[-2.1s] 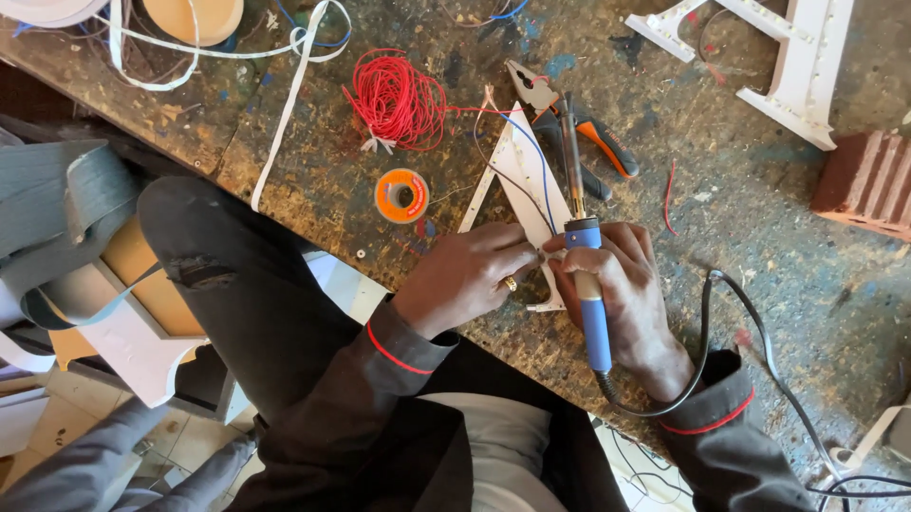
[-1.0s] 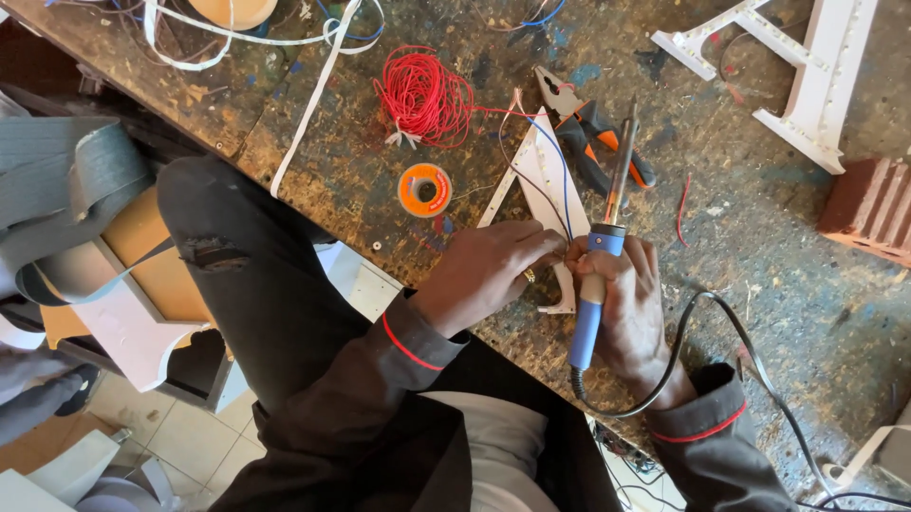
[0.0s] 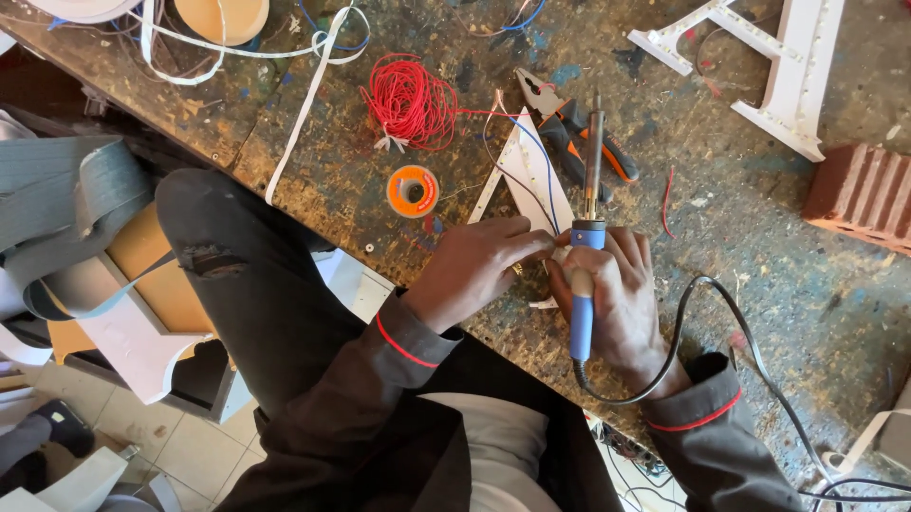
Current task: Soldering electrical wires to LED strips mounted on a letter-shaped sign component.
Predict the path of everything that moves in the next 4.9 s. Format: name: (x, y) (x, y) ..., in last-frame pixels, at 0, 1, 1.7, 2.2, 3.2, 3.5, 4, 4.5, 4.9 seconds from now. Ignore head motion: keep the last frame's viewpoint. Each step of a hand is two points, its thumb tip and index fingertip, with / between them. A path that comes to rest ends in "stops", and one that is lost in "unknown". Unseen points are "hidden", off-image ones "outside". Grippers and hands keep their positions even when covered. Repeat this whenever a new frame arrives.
blue-handled soldering iron: (588, 239) (593, 236) (589, 236) (583, 240) (592, 238) (596, 234) (603, 232) (634, 240) (697, 227)
left hand: (508, 261)/(553, 239) (513, 258)/(556, 237) (505, 257)/(555, 239) (516, 258)/(549, 239) (521, 260)/(551, 241) (533, 255)/(546, 245) (535, 255)/(548, 242) (524, 259)/(544, 249) (547, 255)/(557, 253)
right hand: (552, 259)/(567, 258) (553, 260)/(574, 256) (564, 256)/(569, 255) (568, 266)/(563, 261) (558, 258)/(570, 260) (559, 258)/(576, 255) (563, 264)/(586, 256) (585, 266)/(616, 264) (642, 251)/(673, 243)

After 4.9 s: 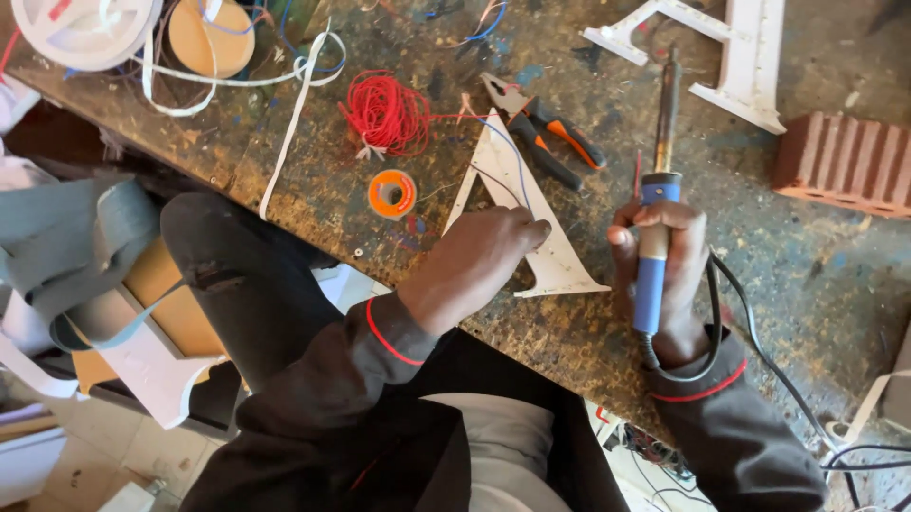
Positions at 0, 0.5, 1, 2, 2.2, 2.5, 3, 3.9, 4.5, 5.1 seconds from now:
blue-handled soldering iron: (659, 199) (658, 197) (660, 196) (697, 191) (712, 200) (729, 189) (726, 186) (726, 222) (701, 226) (694, 227)
left hand: (527, 243)/(536, 240) (528, 240)/(537, 234) (518, 264)/(531, 255) (470, 257)/(487, 215) (477, 242)/(492, 218) (495, 262)/(529, 240) (506, 260)/(533, 235) (507, 269)/(531, 251) (531, 258)/(527, 254) (531, 258)/(532, 249)
right hand: (610, 227)/(640, 218) (616, 223)/(641, 218) (618, 223)/(642, 216) (707, 231)/(714, 185) (758, 219)/(739, 192) (776, 201)/(752, 193) (775, 191)/(749, 186) (764, 188)/(744, 217) (738, 190)/(714, 219) (739, 190)/(707, 216)

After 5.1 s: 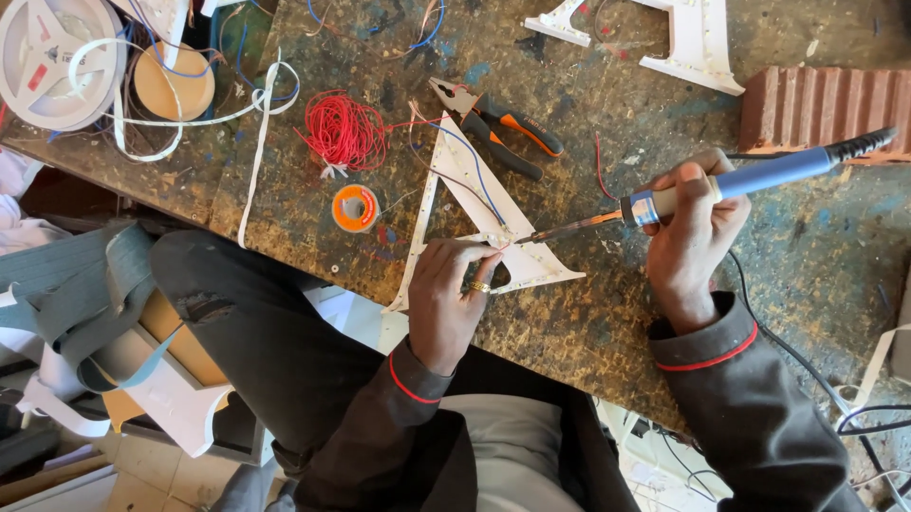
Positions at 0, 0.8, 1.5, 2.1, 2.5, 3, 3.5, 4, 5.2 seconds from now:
blue-handled soldering iron: (652, 208) (584, 192) (571, 201) (577, 197) (585, 195) (673, 165) (719, 144) (692, 194) (676, 199)
short red wire piece: hidden (522, 275) (525, 279) (526, 277) (509, 265) (487, 251) (490, 246) (484, 242) (520, 252)
left hand: (497, 258)/(495, 250) (509, 277)/(506, 275) (522, 289)/(516, 281) (513, 281)/(510, 262) (494, 269)/(474, 230) (490, 258)/(484, 255) (486, 247)/(485, 243) (479, 243)/(477, 239) (518, 255)/(515, 252)
right hand: (689, 165)/(666, 194) (535, 281)/(572, 251) (530, 279)/(566, 259) (531, 275)/(572, 256) (546, 268)/(588, 243) (745, 183)/(693, 164) (759, 168)/(742, 149) (739, 152)/(700, 187) (722, 153)/(681, 188)

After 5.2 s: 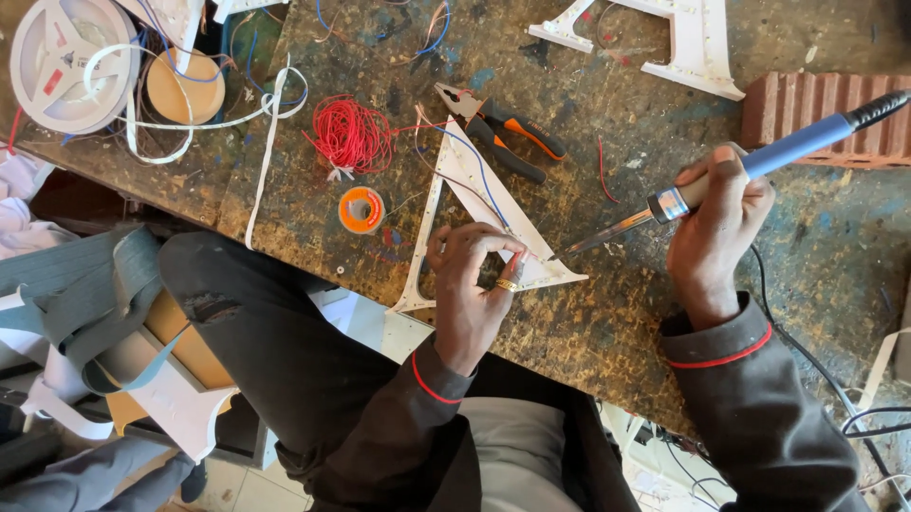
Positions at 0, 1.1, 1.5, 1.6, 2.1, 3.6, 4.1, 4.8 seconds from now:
left hand: (522, 256)/(518, 253) (523, 253)/(516, 246) (525, 254)/(514, 245) (526, 255)/(514, 246) (506, 247)/(493, 243) (521, 260)/(506, 255) stops

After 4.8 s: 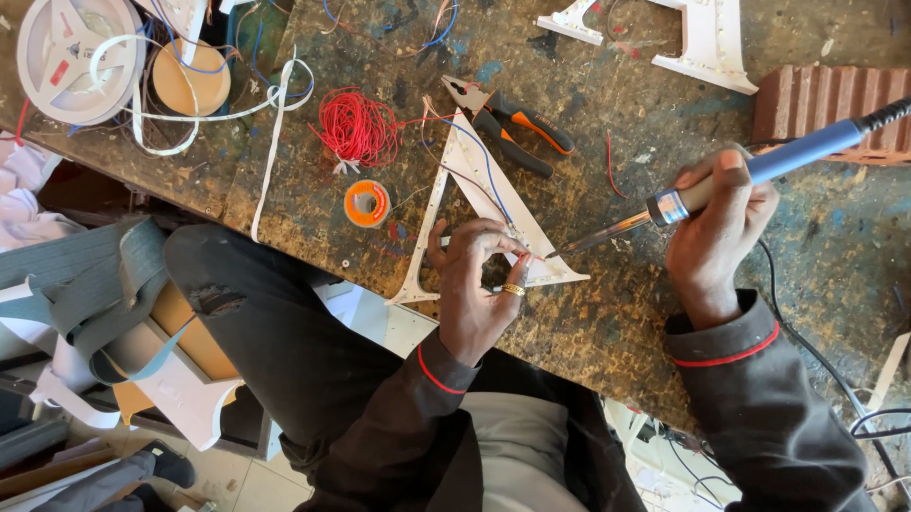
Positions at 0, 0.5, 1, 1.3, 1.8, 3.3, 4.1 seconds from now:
blue-handled soldering iron: (676, 203) (681, 200) (683, 199) (682, 198) (666, 160) (656, 169) (660, 176)
left hand: (527, 256)/(511, 253) (527, 256)/(513, 254) (527, 256)/(514, 254) (528, 256)/(518, 246) (481, 297)/(489, 299) (525, 265)/(515, 242) (538, 257)/(504, 275)
right hand: (729, 155)/(687, 192) (737, 155)/(689, 192) (740, 154)/(691, 190) (740, 153)/(690, 188) (721, 176)/(695, 162) (701, 165)/(679, 165) (707, 164)/(684, 173)

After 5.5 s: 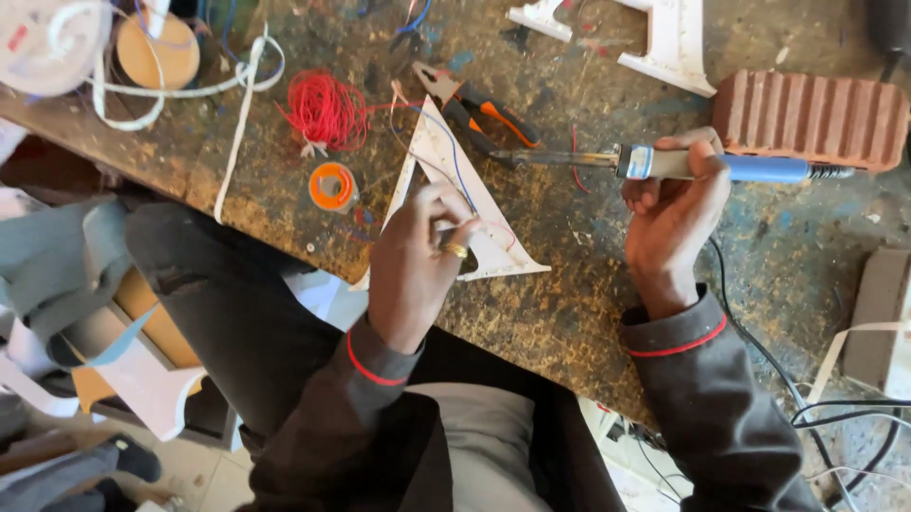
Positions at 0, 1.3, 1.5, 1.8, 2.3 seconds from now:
blue-handled soldering iron: (648, 162) (626, 169) (627, 169) (624, 170) (613, 175)
short red wire piece: (503, 235) (499, 252) (505, 256) (498, 255) (494, 254)
left hand: (478, 226)/(452, 197) (498, 266)/(508, 246) (505, 271)/(520, 251) (488, 260)/(511, 256) (490, 254)/(497, 257)
right hand: (698, 150)/(662, 150) (673, 149)/(646, 167) (674, 148)/(646, 166) (673, 150)/(644, 167) (659, 152)/(634, 169)

